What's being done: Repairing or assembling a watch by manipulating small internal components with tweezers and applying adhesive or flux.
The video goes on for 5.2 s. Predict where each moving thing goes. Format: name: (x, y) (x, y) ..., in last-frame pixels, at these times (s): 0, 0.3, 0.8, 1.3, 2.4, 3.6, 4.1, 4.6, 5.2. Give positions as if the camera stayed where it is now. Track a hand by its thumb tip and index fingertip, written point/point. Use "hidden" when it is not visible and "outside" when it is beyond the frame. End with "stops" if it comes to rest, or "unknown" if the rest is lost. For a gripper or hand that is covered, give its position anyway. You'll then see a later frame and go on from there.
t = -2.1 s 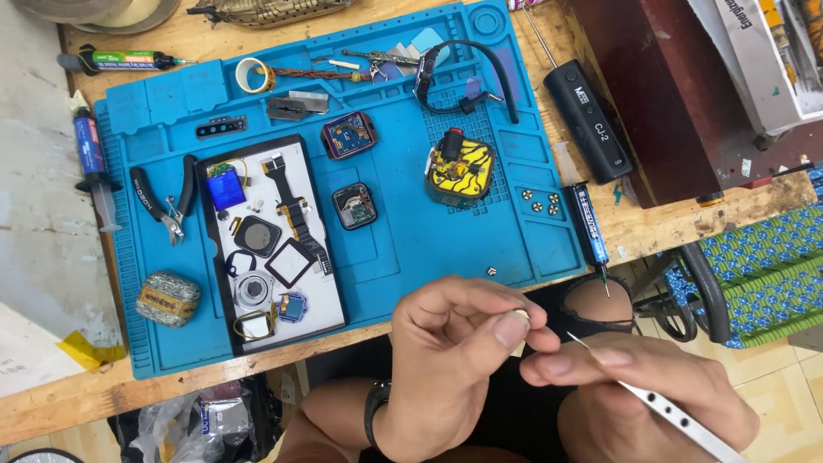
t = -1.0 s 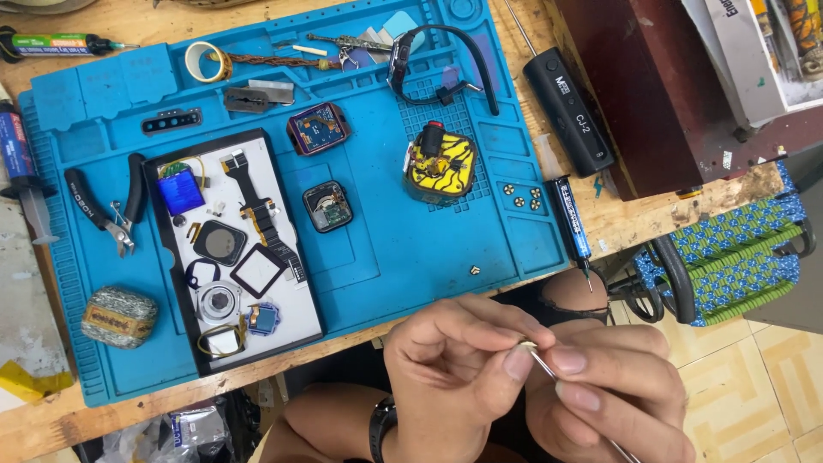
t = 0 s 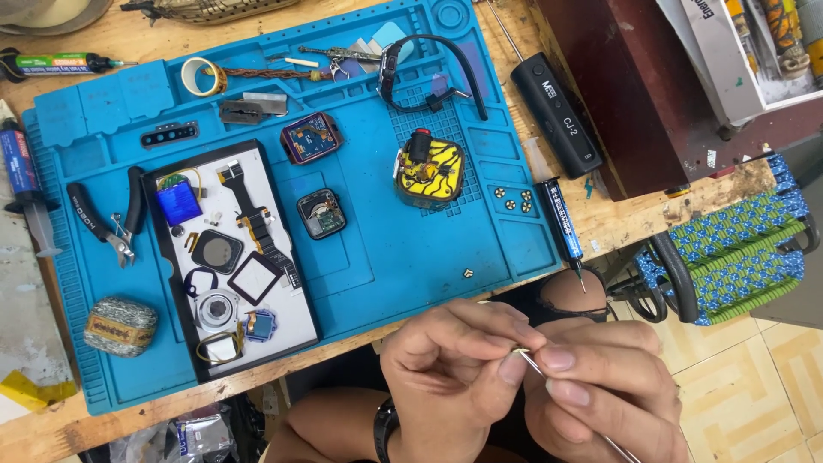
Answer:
metal tweezers: (585, 414) (588, 416) (568, 429) (576, 426) (577, 427) stops
left hand: (525, 354)/(500, 354) (526, 355)/(499, 358) (534, 372)/(510, 358) (523, 361)/(507, 360) (525, 352)/(506, 354) stops
right hand: (567, 421)/(568, 384) (571, 422)/(571, 385) (542, 423)/(548, 404) (540, 405)/(562, 394) (539, 396)/(562, 391) (541, 413)/(565, 390) (536, 406)/(561, 390) (548, 416)/(569, 395) (543, 409)/(567, 392)

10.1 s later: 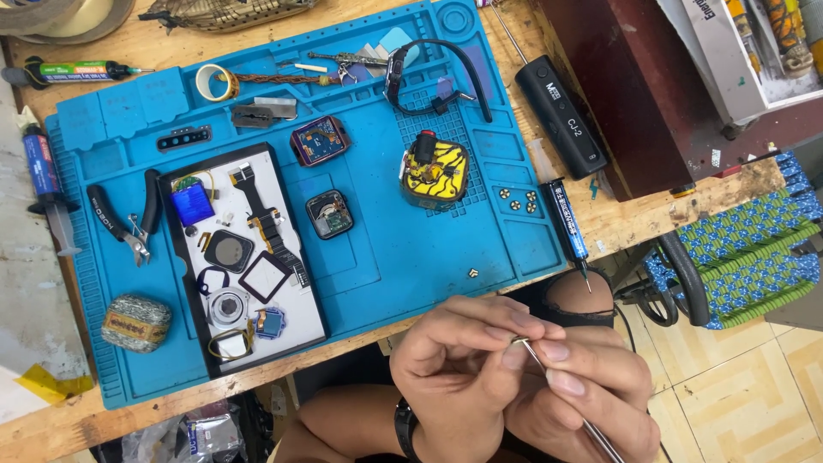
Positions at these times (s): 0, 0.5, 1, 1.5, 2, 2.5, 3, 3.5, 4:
metal tweezers: (584, 419) (580, 420) (614, 396) (616, 360) (582, 389) (606, 424) (569, 417) (563, 414) (562, 414)
tiny gold watch component: (519, 340) (518, 341) (466, 281) (435, 239) (438, 241) (512, 330) stops
left hand: (524, 339)/(504, 345) (521, 337)/(502, 349) (469, 292)/(459, 294) (432, 255)/(431, 242) (436, 254)/(434, 244) (514, 326)/(499, 335) (511, 337)/(498, 337) stops
right hand: (553, 394)/(566, 379) (547, 403)/(560, 383) (560, 375)/(551, 338) (533, 300)/(529, 285) (494, 306)/(500, 291) (576, 423)/(566, 383) (529, 393)/(542, 373) (531, 398)/(535, 368) (538, 400)/(534, 369)

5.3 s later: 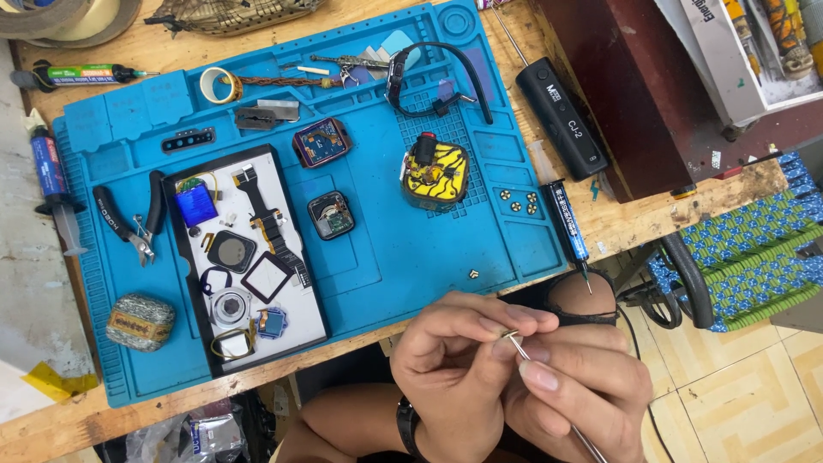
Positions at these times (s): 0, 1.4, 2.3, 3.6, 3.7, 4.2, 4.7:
metal tweezers: (566, 415) (692, 417) (661, 325) (662, 340) (664, 340) stops
tiny gold watch component: (509, 333) (489, 264) (515, 313) (516, 327) (520, 328) (520, 328) (512, 315)
left hand: (510, 334)/(498, 336) (487, 273)/(479, 269) (514, 325)/(500, 307) (522, 337)/(502, 321) (525, 336)/(505, 325) (528, 338)/(507, 321) (519, 325)/(499, 314)
right hand: (528, 387)/(538, 368) (698, 391)/(654, 346) (646, 326)/(603, 313) (647, 350)/(597, 327) (647, 350)/(600, 328) (648, 348)/(602, 328) (621, 348)/(609, 315)

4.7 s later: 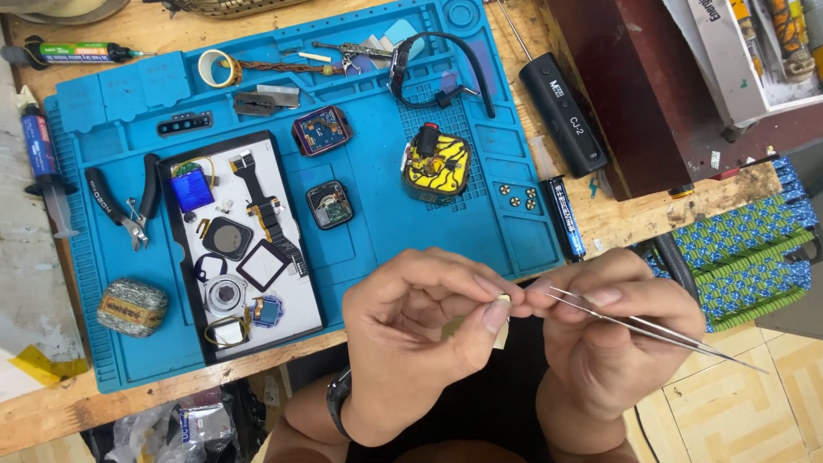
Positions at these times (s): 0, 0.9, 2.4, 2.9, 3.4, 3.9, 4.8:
metal tweezers: (653, 331) (558, 392) stops
tiny gold watch component: (504, 298) (497, 325) (491, 321) stops
left hand: (510, 309)/(491, 296) (503, 331)/(463, 328) (495, 321)/(456, 328) stops
right hand: (609, 332)/(599, 301) (524, 393)/(537, 372) (518, 388)/(536, 362) (516, 386)/(534, 361) (518, 389)/(535, 363) (516, 391)/(535, 362) (513, 385)/(532, 360)

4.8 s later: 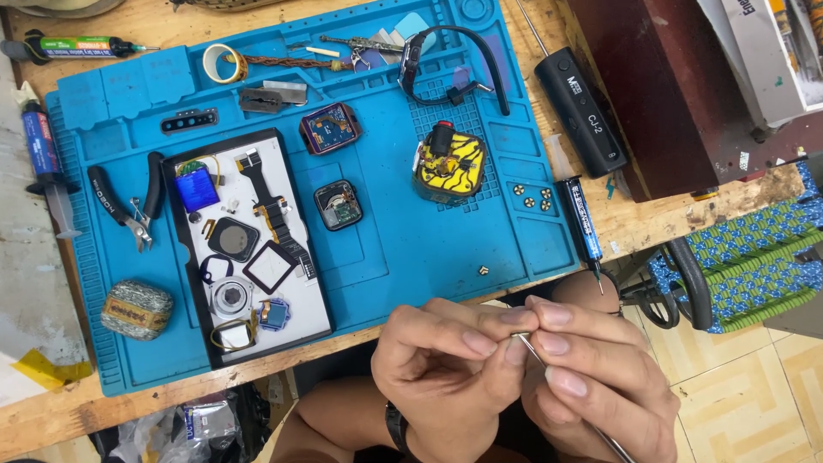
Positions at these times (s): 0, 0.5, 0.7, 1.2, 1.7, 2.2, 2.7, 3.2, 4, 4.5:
metal tweezers: (585, 415) (586, 415) (590, 414) (594, 399) (592, 399) (628, 368) (580, 421) (568, 411) stops
tiny gold watch component: (519, 334) (519, 333) (520, 332) (479, 284) (459, 246) (462, 247) (506, 324) (509, 331) (508, 326) (508, 324)
left hand: (526, 337)/(480, 342) (525, 339)/(480, 344) (525, 334)/(480, 344) (483, 291)/(441, 303) (458, 261)/(432, 264) (462, 259)/(435, 262) (510, 330)/(466, 343) (513, 338)/(469, 351) (511, 336)/(466, 348) (511, 331)/(468, 348)
right hand: (537, 400)/(561, 376) (538, 398)/(560, 376) (541, 394)/(566, 377) (517, 348)/(520, 331) (494, 321)/(503, 303) (523, 310)/(528, 287) (545, 402)/(548, 378) (533, 391)/(541, 372) (525, 382)/(535, 369) (526, 384)/(535, 365)

